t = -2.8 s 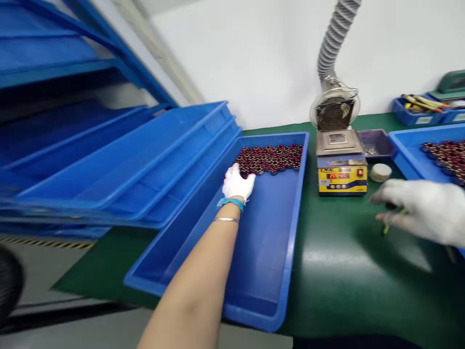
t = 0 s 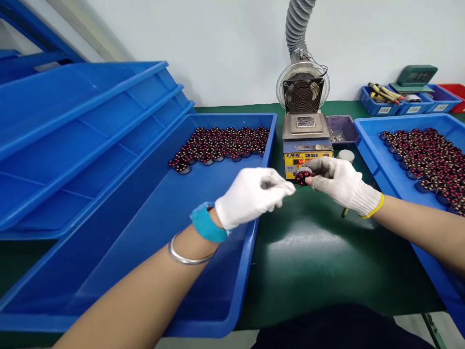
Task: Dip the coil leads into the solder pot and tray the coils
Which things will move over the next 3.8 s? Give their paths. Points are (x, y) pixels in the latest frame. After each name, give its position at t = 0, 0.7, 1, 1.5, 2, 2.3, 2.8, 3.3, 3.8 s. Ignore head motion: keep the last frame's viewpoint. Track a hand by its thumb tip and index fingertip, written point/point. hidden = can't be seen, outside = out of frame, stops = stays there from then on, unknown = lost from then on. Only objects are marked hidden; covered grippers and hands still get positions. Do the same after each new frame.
round black coil with red and copper windings: (303, 176) (303, 185) (304, 175) (304, 172) (315, 145) (314, 103) (306, 108) (304, 101) (295, 168)
left hand: (290, 184)/(287, 188) (297, 173)/(287, 184) (303, 191)/(280, 201) (306, 183)/(294, 197) (318, 216)/(309, 220) (318, 229)/(305, 231) (319, 231)/(307, 231) (318, 211)/(311, 211) (298, 177)/(295, 171)
right hand: (305, 182)/(302, 173) (302, 184)/(301, 179) (304, 175)/(306, 173) (304, 174)/(305, 169) (316, 144)/(315, 138) (315, 106)/(315, 99) (308, 116)/(308, 105) (304, 105)/(306, 97) (291, 172)/(288, 161)

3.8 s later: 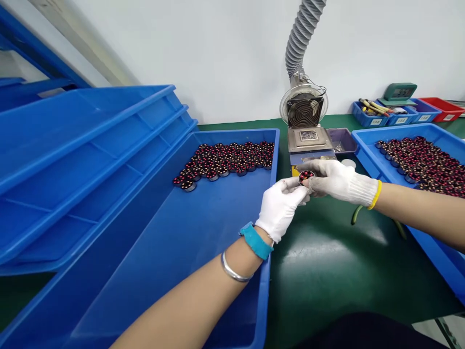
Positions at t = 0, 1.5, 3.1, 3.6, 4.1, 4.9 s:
round black coil with red and copper windings: (307, 178) (329, 125) (339, 122) (428, 196) hidden hidden
round black coil with red and copper windings: hidden hidden hidden hidden (206, 186) (310, 189)
left hand: (312, 186)/(306, 181) (318, 190)/(316, 194) (323, 190)/(318, 194) unknown
right hand: (303, 182)/(299, 172) (327, 125)/(326, 117) (340, 122)/(338, 125) (433, 197)/(423, 191) (402, 184)/(408, 181) (308, 207)/(303, 182)

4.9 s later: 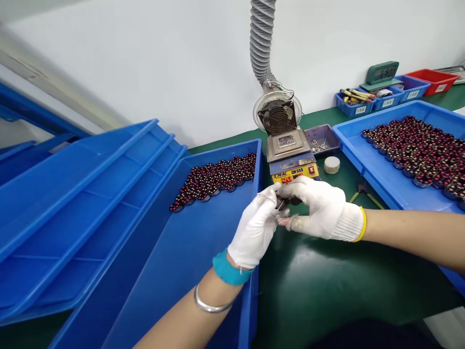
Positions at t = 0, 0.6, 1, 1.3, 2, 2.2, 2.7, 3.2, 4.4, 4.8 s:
round black coil with red and copper windings: (280, 202) (275, 204) (285, 204) (287, 200) (290, 195) (288, 194) (287, 194) (288, 198) (285, 125) (279, 129)
left hand: (276, 191)/(281, 185) (288, 211)/(272, 190) (280, 213)/(284, 197) (263, 201)/(263, 206) (302, 210)/(295, 212) (302, 208)/(298, 211) (291, 202)/(290, 213) (283, 205)/(277, 215) (311, 235)/(301, 242) (309, 238)/(303, 239)
right hand: (281, 220)/(273, 195) (291, 196)/(284, 198) (291, 206)/(283, 196) (292, 205)/(284, 194) (292, 198)/(288, 190) (290, 198)/(288, 190) (290, 199)/(287, 190) (289, 208)/(286, 199) (287, 131)/(287, 125) (290, 135)/(285, 129)

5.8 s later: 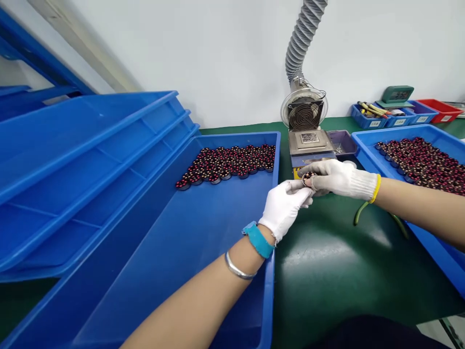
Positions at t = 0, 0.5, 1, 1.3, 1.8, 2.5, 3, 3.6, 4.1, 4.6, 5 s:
round black coil with red and copper windings: (308, 179) (313, 134) (313, 133) (312, 133) (313, 132) (372, 143) (441, 204) hidden hidden hidden hidden
round black coil with red and copper windings: hidden hidden hidden hidden hidden hidden hidden (248, 187) (311, 189) (310, 188) (317, 199)
left hand: (313, 188)/(310, 186) (318, 189)/(316, 193) (322, 193)/(319, 198) (323, 194)/(319, 199) (323, 194)/(319, 200) (265, 167)/(252, 160) (260, 181)/(245, 172) (263, 185)/(253, 185) (314, 179)/(312, 181) (321, 188)/(309, 181) (322, 206)/(318, 188)
right hand: (304, 183)/(298, 175) (312, 136)/(313, 133) (312, 132)/(313, 128) (312, 131)/(313, 128) (313, 130)/(313, 128) (370, 142)/(365, 140) (446, 205)/(441, 201) (344, 207)/(341, 197) (315, 208)/(308, 186) (327, 185)/(320, 186) (327, 197)/(334, 202)

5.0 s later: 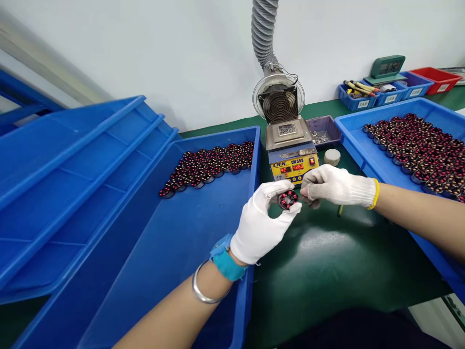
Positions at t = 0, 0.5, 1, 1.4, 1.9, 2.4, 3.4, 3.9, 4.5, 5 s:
round black coil with red and copper windings: (288, 199) (291, 191) (293, 188) (293, 189) (293, 190) (293, 186) (298, 181) (291, 118) (285, 117) (278, 115)
left hand: (295, 206)/(288, 187) (285, 200)/(287, 187) (286, 186)/(283, 201) (277, 183)/(276, 201) (275, 179)/(275, 196) (292, 196)/(286, 206) (286, 193)/(285, 200) (295, 191)/(292, 207) (299, 199)/(298, 210) (296, 197)/(297, 204)
right hand: (299, 196)/(307, 201) (294, 196)/(292, 189) (292, 196)/(290, 189) (293, 193)/(292, 188) (292, 193)/(294, 189) (292, 189)/(293, 185) (297, 185)/(299, 180) (292, 119)/(295, 116) (287, 123)/(289, 115) (278, 119)/(284, 112)

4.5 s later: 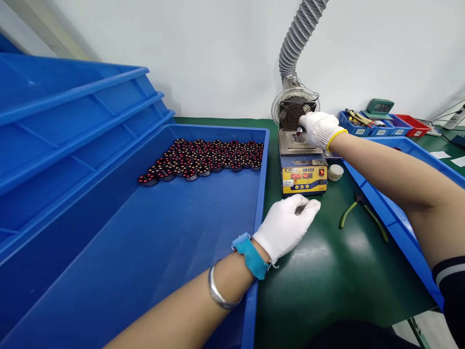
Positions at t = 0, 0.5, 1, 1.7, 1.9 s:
round black coil with red and copper windings: (302, 129) (299, 126) (301, 183) (300, 133) (299, 134)
left hand: (321, 204)/(315, 215) (318, 202)/(315, 209) (302, 192)/(298, 189) (308, 193)/(306, 199) (308, 194)/(307, 199)
right hand: (303, 134)/(304, 128) (299, 129)/(304, 125) (295, 187)/(288, 176) (299, 132)/(303, 130) (299, 134)/(302, 132)

